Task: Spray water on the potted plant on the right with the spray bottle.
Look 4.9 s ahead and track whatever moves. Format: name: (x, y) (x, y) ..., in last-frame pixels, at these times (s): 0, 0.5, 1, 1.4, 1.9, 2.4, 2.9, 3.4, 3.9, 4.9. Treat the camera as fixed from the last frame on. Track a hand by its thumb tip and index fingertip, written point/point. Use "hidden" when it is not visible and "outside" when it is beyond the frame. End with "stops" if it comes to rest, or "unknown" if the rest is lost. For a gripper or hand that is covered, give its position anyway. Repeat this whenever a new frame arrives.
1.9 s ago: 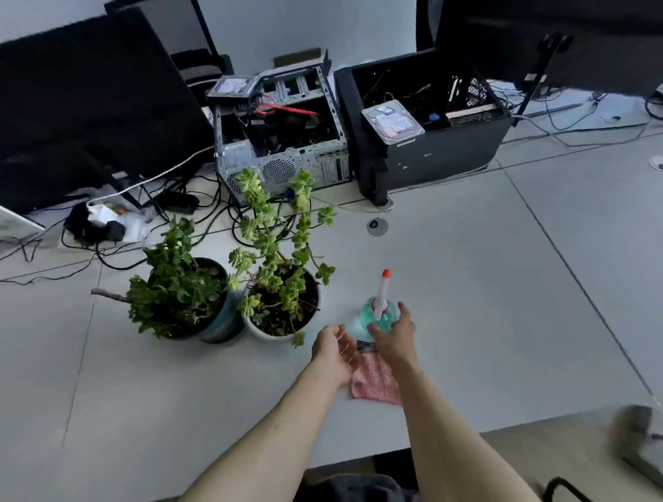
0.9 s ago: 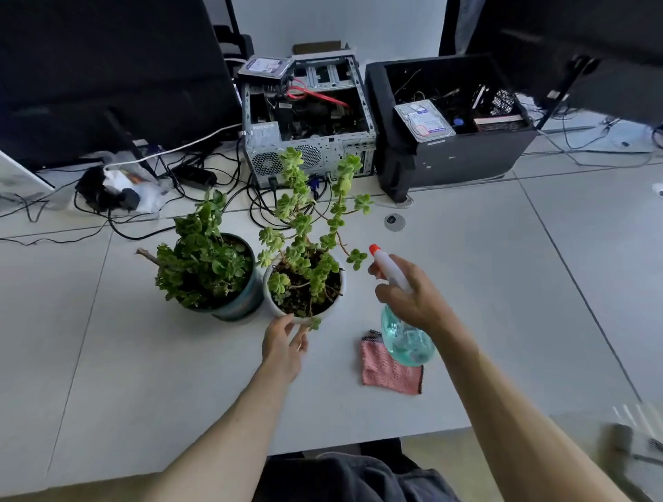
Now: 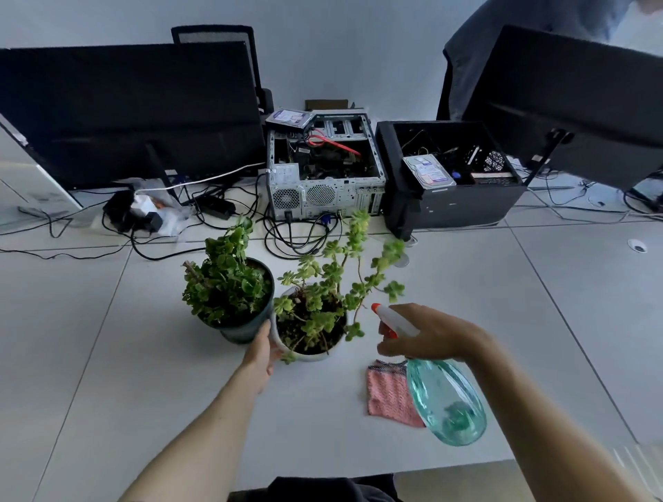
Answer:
teal spray bottle: (435, 383) (442, 394) (423, 398) (486, 420) (501, 401) (494, 402) (488, 414) (524, 397) (511, 409) (490, 414)
leggy succulent in white pot: (314, 309) (314, 306) (315, 303) (317, 303) (327, 300) (321, 302) (320, 299) (323, 307) (325, 306) (323, 301)
left hand: (269, 321)/(286, 331) (269, 342)/(289, 339) (272, 335)/(287, 334) (301, 343)/(280, 336) (299, 330)/(286, 321) (289, 332)/(282, 317) (307, 327)/(292, 315) (280, 335)/(288, 328) (281, 328)/(295, 325) (307, 339)/(316, 331)
right hand: (376, 347)/(383, 335) (368, 346)/(387, 347) (350, 355)/(371, 355) (412, 370)/(412, 366) (423, 349)/(428, 352) (405, 348)/(423, 351) (396, 359)/(413, 363) (440, 340)/(443, 346) (422, 352)/(428, 355) (417, 358)/(429, 360)

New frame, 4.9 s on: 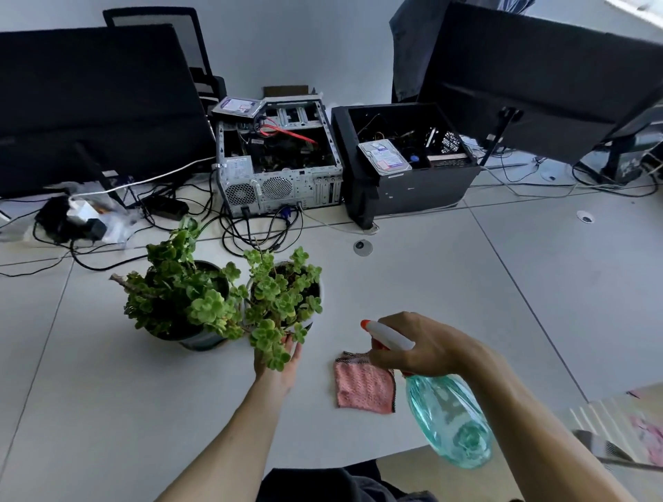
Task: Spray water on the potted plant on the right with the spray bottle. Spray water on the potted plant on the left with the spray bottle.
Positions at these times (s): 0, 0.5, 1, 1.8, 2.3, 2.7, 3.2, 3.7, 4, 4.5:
teal spray bottle: (438, 402) (442, 396) (422, 396) (433, 395) (436, 390) (418, 373) (426, 368) (348, 376) (337, 382) (276, 389)
leggy succulent in white pot: (281, 299) (284, 304) (298, 310) (302, 304) (294, 302) (298, 300) (316, 276) stops
bushy plant in blue pot: (182, 297) (182, 297) (182, 297) (182, 297) (182, 297) (182, 297) (182, 297) (186, 297) (182, 306) (174, 339)
left hand: (268, 340)/(279, 330) (265, 350)/(278, 342) (244, 327)/(260, 322) (268, 326)/(283, 326) (257, 314)/(265, 321) (266, 319)/(274, 318) (272, 304)/(278, 301) (196, 336)/(202, 332) (178, 357)/(181, 355) (135, 385)/(134, 373)
right hand: (367, 353)/(381, 353) (368, 346)/(383, 348) (349, 352)/(364, 350) (365, 352)/(382, 352) (355, 352)/(372, 349) (357, 331)/(369, 330) (361, 332)/(372, 334) (288, 349)/(297, 339) (271, 357)/(283, 348) (197, 373)/(220, 365)

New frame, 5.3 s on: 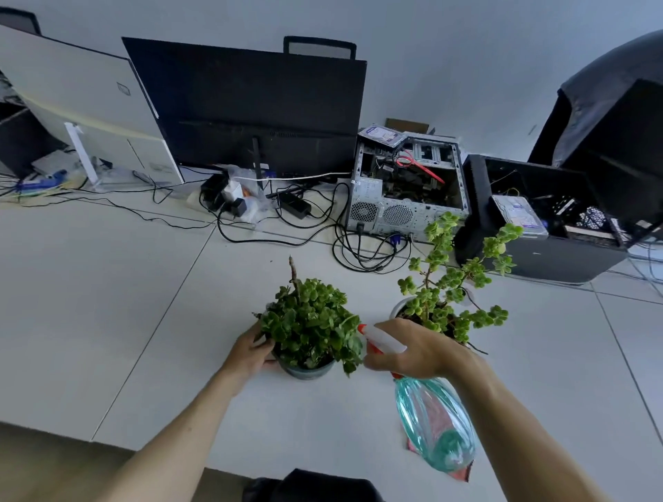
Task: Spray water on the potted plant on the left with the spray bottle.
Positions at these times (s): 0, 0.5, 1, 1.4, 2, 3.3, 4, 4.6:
teal spray bottle: (426, 407) (453, 407) (436, 403) (446, 409) (451, 412) (432, 401) (453, 409) (457, 407)
bushy plant in blue pot: (308, 328) (310, 325) (310, 324) (309, 324) (315, 319) (317, 320) (324, 319) (323, 318)
left hand: (278, 337)/(276, 317) (299, 346)/(290, 331) (299, 357)/(288, 341) (299, 355)/(297, 339) (293, 334)/(290, 323) (316, 354)/(297, 339) (302, 336)/(300, 326) (315, 356)/(301, 327)
right hand: (364, 358)/(379, 357) (382, 358)/(393, 360) (368, 355)/(388, 359) (381, 360)/(391, 363) (382, 363)/(393, 366) (375, 360)/(381, 356) (389, 358)/(399, 356) (392, 358)/(402, 358)

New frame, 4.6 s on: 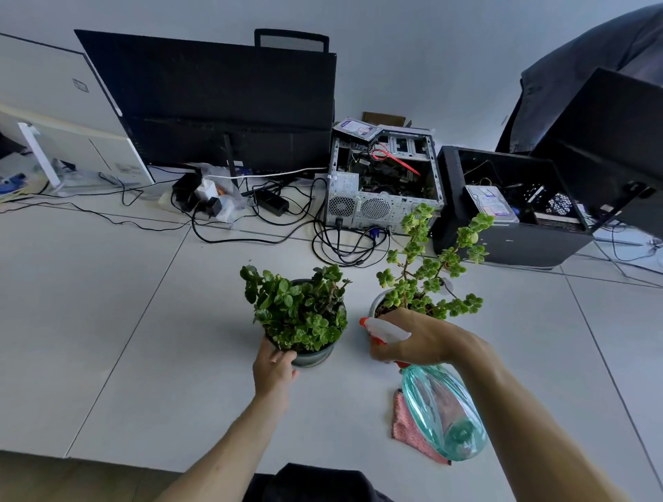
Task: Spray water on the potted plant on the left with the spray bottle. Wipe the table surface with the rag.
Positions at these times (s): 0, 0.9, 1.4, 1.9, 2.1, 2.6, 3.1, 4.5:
teal spray bottle: (435, 394) (427, 381) (439, 417) (497, 418) (507, 409) (494, 380) stops
bushy plant in blue pot: (302, 316) (304, 314) (301, 299) stops
pink rag: (410, 425) (410, 425) (410, 425) (461, 413) (458, 415) (465, 415) (461, 403) (426, 402)
left hand: (296, 354)/(281, 326) (297, 355)/(289, 327) (277, 340)/(272, 330) (415, 420)/(422, 420) (414, 421)/(412, 426) (412, 422)/(397, 404) (389, 364)/(387, 363) (287, 334)/(296, 338)
right hand: (369, 351)/(379, 351) (368, 339)/(384, 343) (408, 377)/(410, 359) (500, 386)/(506, 366) (517, 385)/(524, 372) (520, 392)/(532, 351) (435, 430)/(424, 413) (416, 428)/(414, 421)

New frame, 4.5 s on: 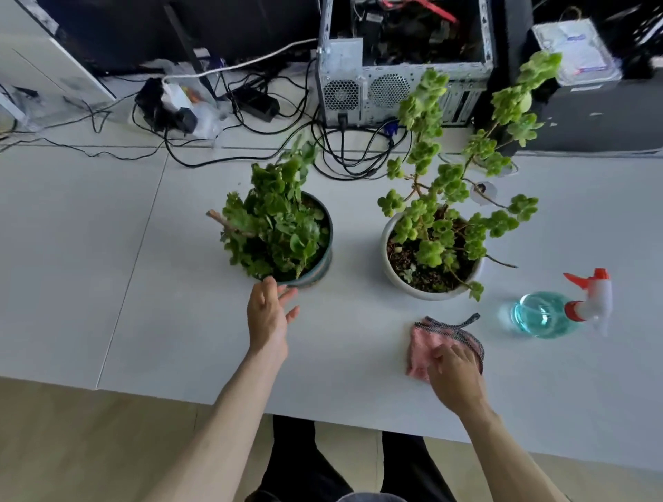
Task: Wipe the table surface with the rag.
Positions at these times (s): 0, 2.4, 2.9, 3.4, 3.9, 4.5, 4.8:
leggy succulent in white pot: (437, 236) (346, 294) (351, 294) (357, 294) (396, 228) (446, 219) (446, 219)
pink rag: (440, 350) (414, 207) (420, 211) (426, 216) (504, 286) (414, 336) (401, 280)
left hand: (268, 276)/(279, 280) (301, 313)/(312, 316) unknown
right hand: (434, 364)/(434, 354) (378, 229)/(380, 203) unknown

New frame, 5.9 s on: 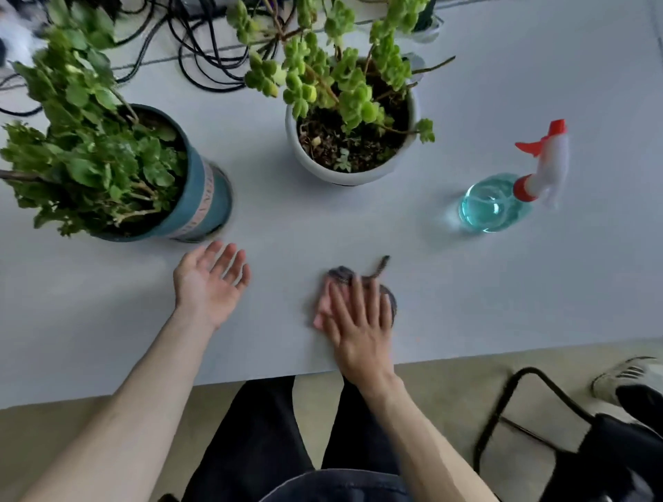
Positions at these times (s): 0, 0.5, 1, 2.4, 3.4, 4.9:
bushy plant in blue pot: (119, 171) (121, 172) (105, 181) (48, 234) (185, 147) (229, 169)
pink rag: (353, 303) (398, 279) (325, 257) (205, 217) (281, 260) (137, 213)
left hand: (209, 244)/(224, 242) (111, 229)/(111, 227) (88, 230)/(80, 230) (9, 262)/(12, 245) (109, 152)/(129, 153) outside
right hand: (329, 313)/(336, 285) (377, 282)/(399, 257) (303, 260)/(328, 234) (194, 232)/(190, 209) (258, 274)/(269, 246) (120, 224)/(126, 199)

